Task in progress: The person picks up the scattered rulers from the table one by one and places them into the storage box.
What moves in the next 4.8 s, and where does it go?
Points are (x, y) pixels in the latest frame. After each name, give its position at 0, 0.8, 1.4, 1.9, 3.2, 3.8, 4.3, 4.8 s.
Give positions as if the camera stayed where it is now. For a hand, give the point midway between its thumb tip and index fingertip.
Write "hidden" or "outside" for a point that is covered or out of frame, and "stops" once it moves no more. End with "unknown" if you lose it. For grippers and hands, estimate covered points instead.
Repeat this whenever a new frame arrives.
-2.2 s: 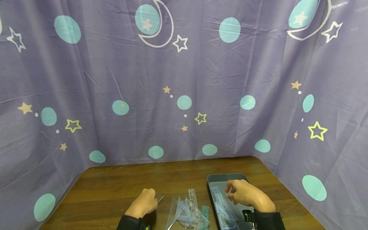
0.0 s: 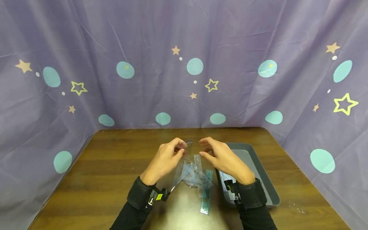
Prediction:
small clear protractor: (187, 148) (193, 150) (207, 149) (228, 153) hidden hidden hidden hidden
clear set square: (189, 172) (189, 172) (189, 172) (189, 172) (190, 171) (192, 173) (192, 170) (191, 156)
left hand: (188, 150) (196, 152) (192, 151) (180, 150) (193, 172) (194, 177) (195, 170) (197, 155)
right hand: (203, 149) (197, 150) (209, 148) (229, 151) (235, 158) (235, 158) (232, 157) (223, 157)

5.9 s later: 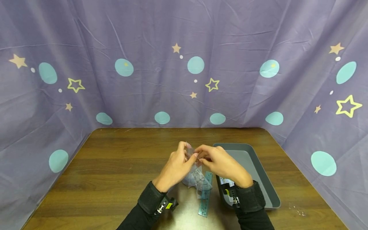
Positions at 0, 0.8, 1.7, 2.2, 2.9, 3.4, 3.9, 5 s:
clear set square: (192, 155) (210, 153) (229, 170) hidden hidden hidden hidden hidden
long clear set square: (176, 178) (176, 178) (176, 178) (174, 179) (176, 173) (169, 165) (170, 153) (182, 147)
left hand: (198, 153) (192, 149) (178, 159) (181, 169) (176, 178) (169, 174) (171, 158) (186, 156)
right hand: (201, 158) (218, 152) (237, 160) (237, 161) (236, 161) (236, 162) (234, 161) (215, 157)

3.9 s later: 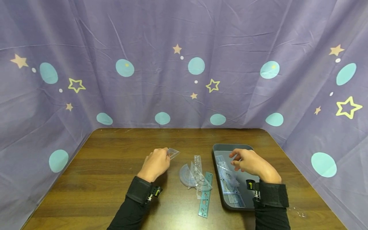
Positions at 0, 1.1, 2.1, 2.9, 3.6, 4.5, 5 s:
long clear set square: (171, 154) (183, 148) (193, 154) (218, 148) (228, 177) hidden hidden
left hand: (171, 159) (186, 157) (197, 162) (187, 150) (188, 164) (193, 186) (195, 180)
right hand: (235, 162) (216, 158) (199, 161) (223, 154) (236, 160) (234, 163) (233, 164)

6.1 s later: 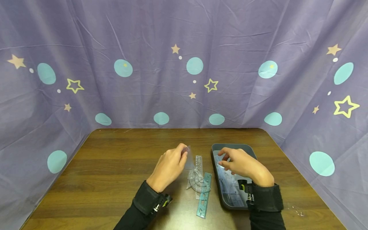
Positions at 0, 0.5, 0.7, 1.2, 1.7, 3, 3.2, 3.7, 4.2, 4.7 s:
bluish translucent protractor: (187, 159) (197, 162) (199, 162) (202, 162) (204, 163) (228, 180) hidden hidden hidden hidden
left hand: (190, 154) (197, 156) (200, 157) (203, 159) (204, 158) (190, 158) (194, 163) (203, 179) (204, 186) (204, 187)
right hand: (222, 161) (210, 156) (207, 158) (206, 160) (208, 163) (237, 163) stops

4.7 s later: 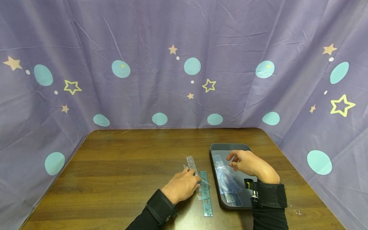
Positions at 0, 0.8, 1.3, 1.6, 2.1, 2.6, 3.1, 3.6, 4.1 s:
large clear protractor: (200, 181) (202, 168) (203, 157) (204, 156) (205, 155) (219, 152) (228, 183) stops
left hand: (202, 187) (202, 167) (202, 160) (202, 158) (204, 159) (199, 155) (198, 162) (203, 177) (216, 206)
right hand: (232, 164) (228, 164) (218, 162) (212, 157) (212, 156) (225, 153) (234, 161) stops

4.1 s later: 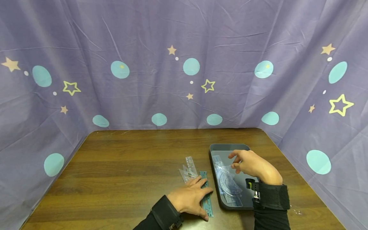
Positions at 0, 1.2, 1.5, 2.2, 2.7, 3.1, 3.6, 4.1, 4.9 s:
teal straight ruler: (206, 194) (201, 178) (201, 175) (207, 167) (207, 167) (222, 165) (230, 171) (223, 183) (223, 183)
left hand: (216, 206) (213, 178) (211, 170) (204, 156) (204, 155) (197, 153) (192, 162) (193, 177) (189, 177)
right hand: (234, 163) (231, 162) (228, 162) (210, 171) (214, 170) (226, 164) (234, 162) stops

